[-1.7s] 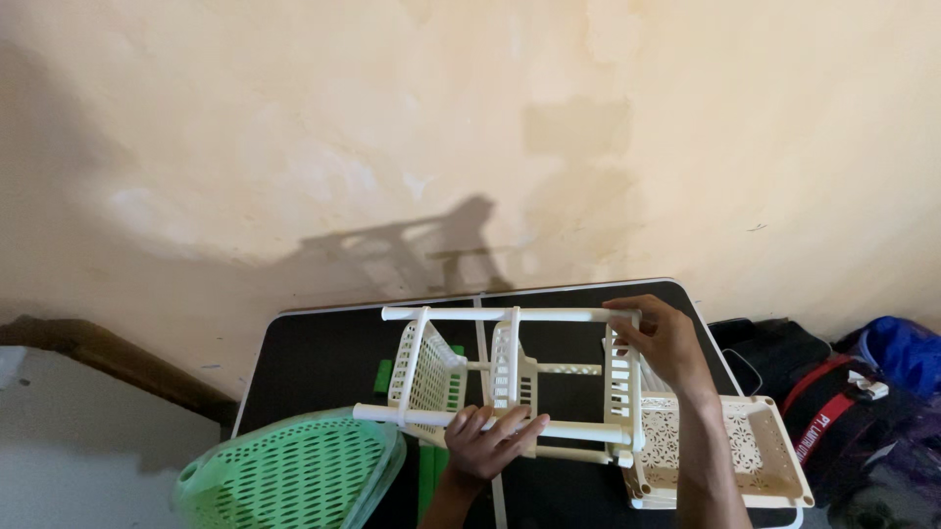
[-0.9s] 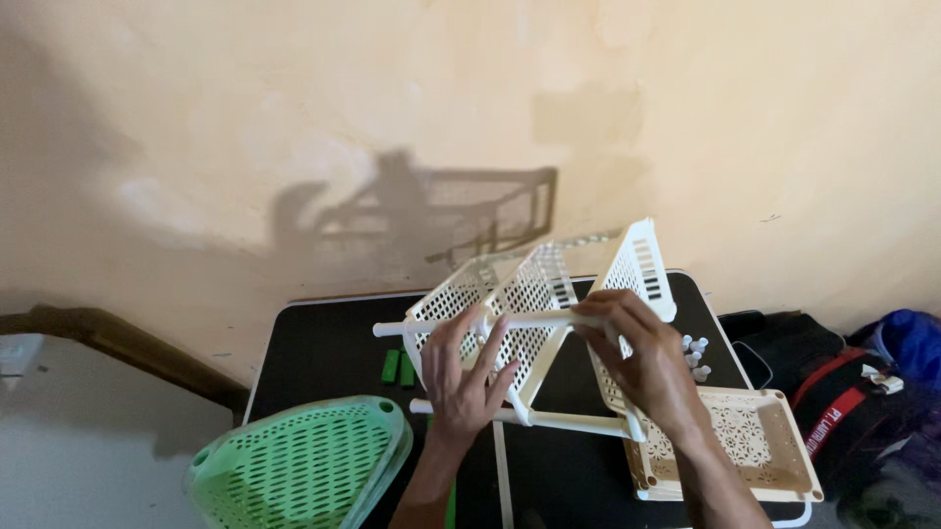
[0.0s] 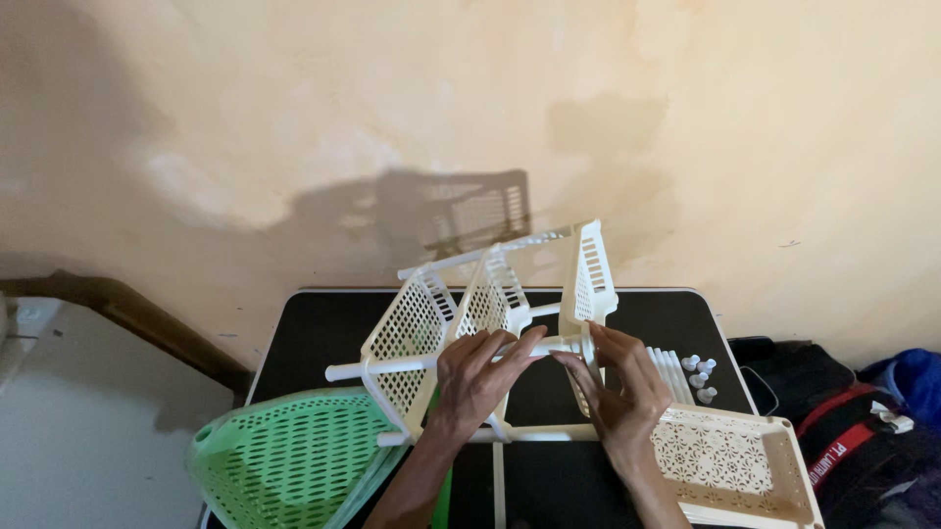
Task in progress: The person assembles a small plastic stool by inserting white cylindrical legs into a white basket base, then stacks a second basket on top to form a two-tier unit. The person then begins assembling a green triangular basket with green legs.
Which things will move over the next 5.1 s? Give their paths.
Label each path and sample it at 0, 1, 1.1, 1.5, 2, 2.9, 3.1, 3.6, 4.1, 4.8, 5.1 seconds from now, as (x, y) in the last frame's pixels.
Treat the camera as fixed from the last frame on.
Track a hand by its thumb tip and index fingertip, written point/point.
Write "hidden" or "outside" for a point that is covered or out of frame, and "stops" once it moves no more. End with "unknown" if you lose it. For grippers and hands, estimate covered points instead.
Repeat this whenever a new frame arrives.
white three-tier plastic rack: (493, 335) (474, 347) (477, 350) (473, 349) (494, 349) (514, 343) (508, 360) (489, 370) (486, 384) (493, 361) (493, 348)
left hand: (534, 355)/(540, 329) (529, 368)/(537, 342) (529, 371)/(536, 344) (520, 370)/(527, 350) (555, 443)/(570, 430) (557, 340)/(568, 313) (551, 351)/(559, 324) (540, 365)/(547, 340) (537, 368)/(552, 346) (545, 410)/(569, 402) (549, 422)/(568, 405)
right hand: (564, 357)/(593, 328) (551, 371)/(580, 337) (556, 368)/(584, 341) (555, 383)/(576, 351) (634, 243)/(639, 227) (576, 350)/(581, 327) (567, 356)/(586, 312) (555, 361)/(563, 334) (550, 371)/(568, 355) (594, 307)/(588, 297) (596, 307)/(592, 300)

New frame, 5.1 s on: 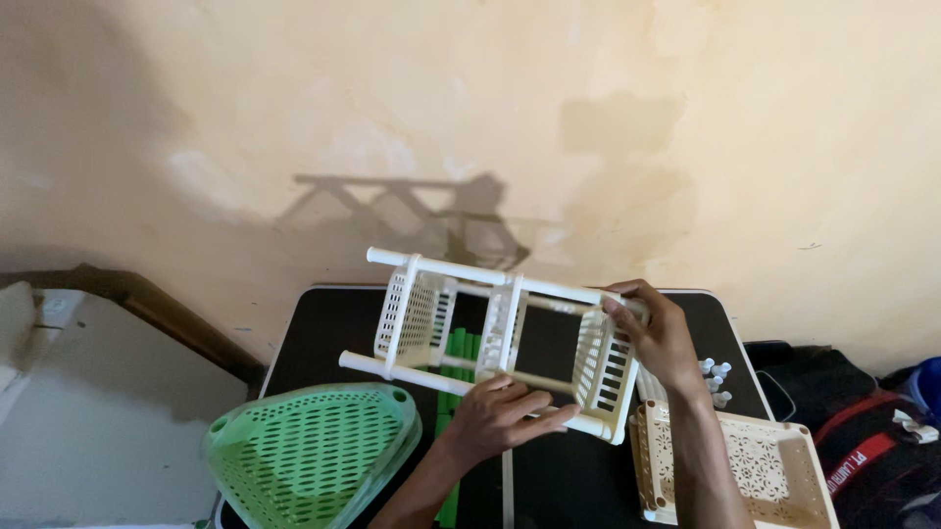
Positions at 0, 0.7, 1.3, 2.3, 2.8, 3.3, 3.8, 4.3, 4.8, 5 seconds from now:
white three-tier plastic rack: (503, 345) (504, 318) (499, 319) (527, 309) (535, 358) (547, 346) (553, 328) (559, 328) (545, 270) (547, 268)
left hand: (558, 421)/(577, 404) (554, 345)/(567, 320) (551, 351)/(569, 331) (398, 300)/(400, 291) (420, 291)/(425, 288) (470, 331)/(460, 313) (479, 366)/(479, 353) (487, 363)/(485, 347) (491, 296)/(487, 286) (493, 289)/(490, 279)
right hand: (607, 307)/(604, 299) (582, 362)/(586, 331) (569, 363)/(584, 338) (722, 339)/(687, 296) (653, 322)/(605, 314) (625, 359)/(632, 329) (624, 373)/(620, 351) (620, 370)/(630, 352) (597, 298)/(603, 290) (597, 292)/(602, 287)

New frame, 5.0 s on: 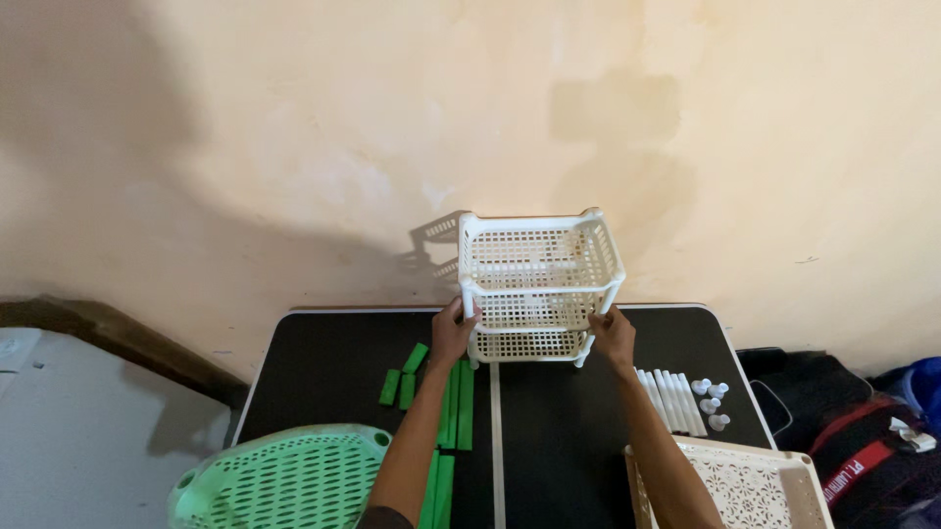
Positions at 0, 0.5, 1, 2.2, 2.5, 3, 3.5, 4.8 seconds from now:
green triangular basket: (282, 485) (282, 485) (282, 485) (282, 485) (282, 485) (282, 485) (282, 485) (373, 417)
left hand: (480, 313)/(476, 302) (485, 314)/(482, 298) (479, 357)/(473, 340) outside/(464, 524) outside/(476, 527) (491, 512)/(494, 501) (337, 497)/(340, 482) (272, 443)/(267, 434)
right hand: (587, 310)/(593, 304) (589, 308)/(595, 296) (582, 357)/(606, 335) (473, 519)/(466, 502) (486, 524)/(480, 505) (515, 504)/(505, 490) (454, 484)/(447, 454) (473, 415)/(476, 416)

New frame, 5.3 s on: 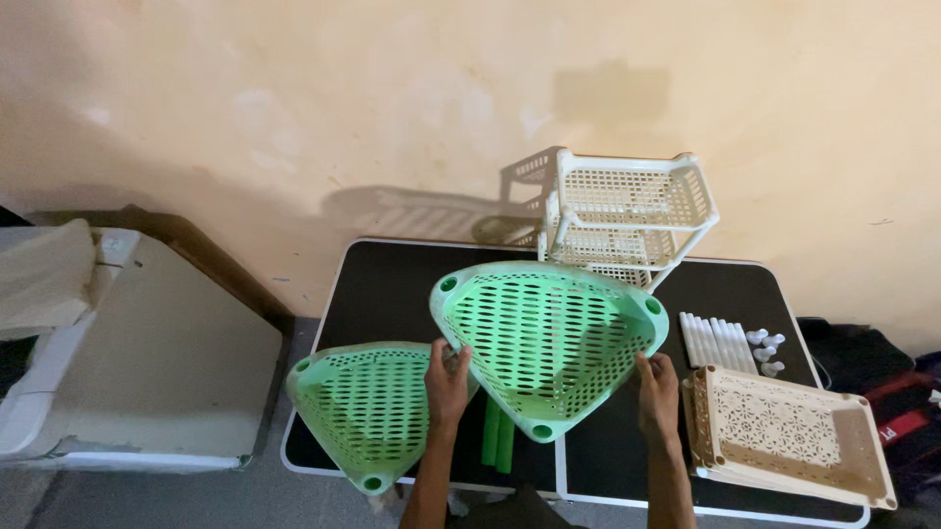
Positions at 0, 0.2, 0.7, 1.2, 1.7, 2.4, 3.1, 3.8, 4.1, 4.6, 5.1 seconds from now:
green triangular basket: (547, 341) (550, 337) (544, 349) (579, 360) (528, 358) (306, 371) (402, 271) (496, 320) (478, 350) (496, 318) (497, 311)
short green leg: (475, 317) (475, 317) (475, 317) (475, 317) (475, 317) (472, 312) (533, 265) (614, 317) (565, 333) (540, 345) (539, 362)
left hand: (468, 347)/(460, 341) (475, 348)/(464, 333) (462, 358)/(431, 347) (491, 393)/(480, 383) (454, 375)/(454, 354) (244, 463)/(242, 444) (348, 334)/(338, 311) (461, 332)/(467, 320) (471, 339)/(454, 299) (484, 350)/(472, 310) (488, 370)/(480, 336)
right hand: (640, 353)/(637, 353) (642, 353)/(637, 354) (651, 347)/(659, 331) (677, 328)/(675, 314) (616, 307)/(616, 288) (462, 330)/(457, 306) (526, 288)/(540, 262) (606, 337)/(614, 309) (578, 348)/(579, 319) (557, 355)/(552, 328) (551, 375)/(551, 346)

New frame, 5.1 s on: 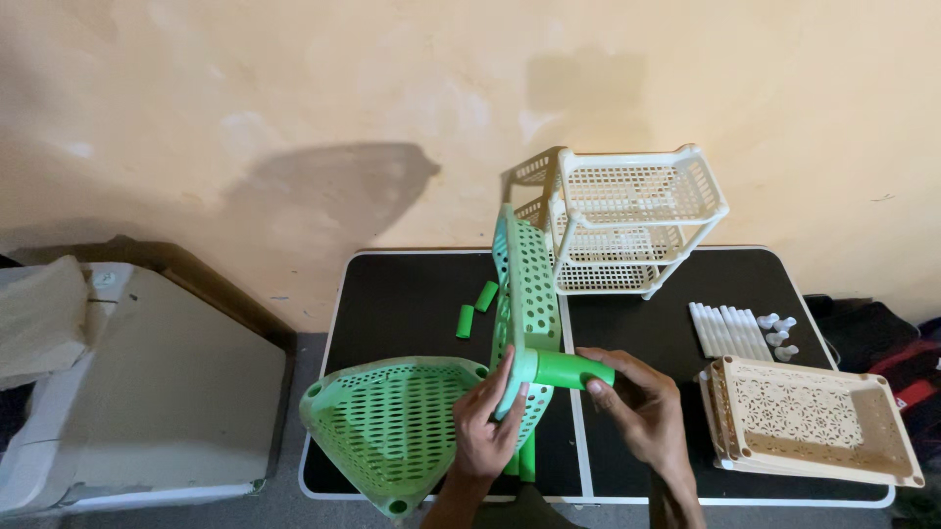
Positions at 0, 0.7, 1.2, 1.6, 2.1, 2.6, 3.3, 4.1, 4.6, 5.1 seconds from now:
green triangular basket: (525, 323) (487, 355) (517, 342) (480, 318) (251, 424) (245, 445) (358, 261) (479, 352) (478, 312) (504, 316)
short green leg: (573, 372) (387, 328) (420, 308) (378, 287) (131, 509) outside (238, 254) (466, 265) (478, 215) (520, 231)
short green leg: (465, 320) hidden hidden hidden (469, 317) (471, 332) (565, 256) (564, 361) (557, 378) (553, 380)
left hand: (522, 384)/(512, 352) (401, 355)/(389, 325) (495, 404)/(481, 370) (501, 416)/(488, 386) (341, 451)/(310, 443) (339, 468)/(308, 457) (430, 360)/(413, 334) (429, 347)/(464, 331) (459, 329)/(482, 307) (481, 319)/(512, 311)
right hand: (588, 385)/(583, 354) (611, 348)/(604, 321) (588, 353)/(588, 327) (561, 325)/(552, 306) (455, 328)/(454, 299) (467, 350)/(464, 340) (574, 276)/(587, 252) (560, 382)/(553, 352) (548, 404)/(546, 364) (537, 402)/(544, 370)

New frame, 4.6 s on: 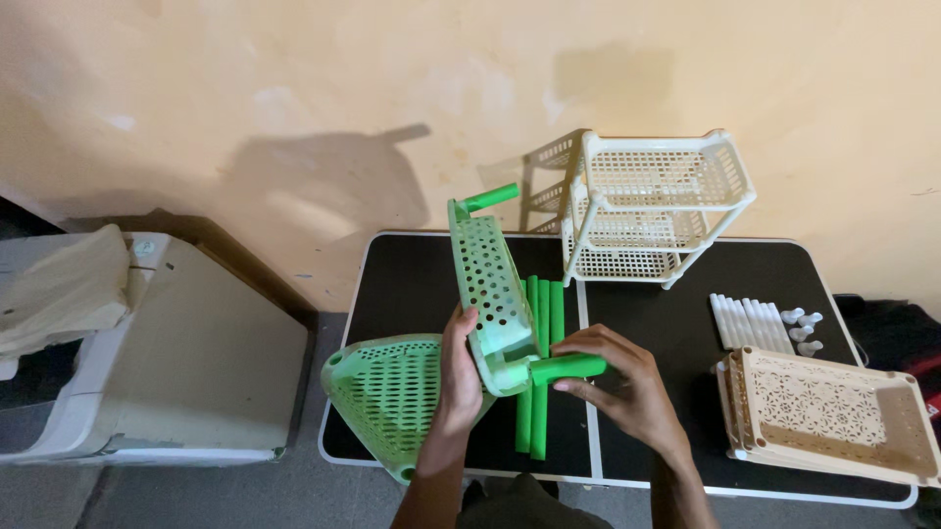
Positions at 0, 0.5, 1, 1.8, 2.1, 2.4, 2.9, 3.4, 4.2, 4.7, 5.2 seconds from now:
green triangular basket: (490, 297) (516, 302) (531, 305) (570, 343) (507, 305) (494, 303) (445, 296) (256, 411) (280, 347) (448, 279) (492, 279)
short green leg: (493, 197) (536, 214) (557, 226) (584, 215) (593, 212) (561, 206) (511, 215) (276, 305) (319, 254) (538, 226) (562, 282)
short green leg: (568, 367) (563, 369) (564, 363) (551, 224) (395, 219) (376, 232) (345, 223) (112, 424) (162, 327) (381, 164) (477, 146)
short green leg: (499, 281) (499, 281) (499, 281) (499, 281) hidden hidden hidden (509, 289) (505, 246) (620, 272) (597, 335)
left hand: (470, 314)/(494, 293) (492, 304)/(524, 298) (485, 305)/(535, 304) (521, 367)/(537, 357) (451, 347)/(470, 331) (441, 352)/(457, 331) (473, 380)/(453, 356) (315, 434)/(277, 429) (310, 411)/(283, 393) (415, 355)/(416, 325) (453, 322)/(463, 294)
right hand: (557, 393)/(557, 353) (545, 390)/(555, 358) (547, 381)/(564, 348) (639, 293)/(651, 258) (639, 313)/(663, 285) (588, 333)/(590, 305) (531, 320)/(531, 300) (493, 303)/(490, 272) (504, 263)/(509, 241) (610, 293)/(614, 266) (612, 347)/(599, 320)

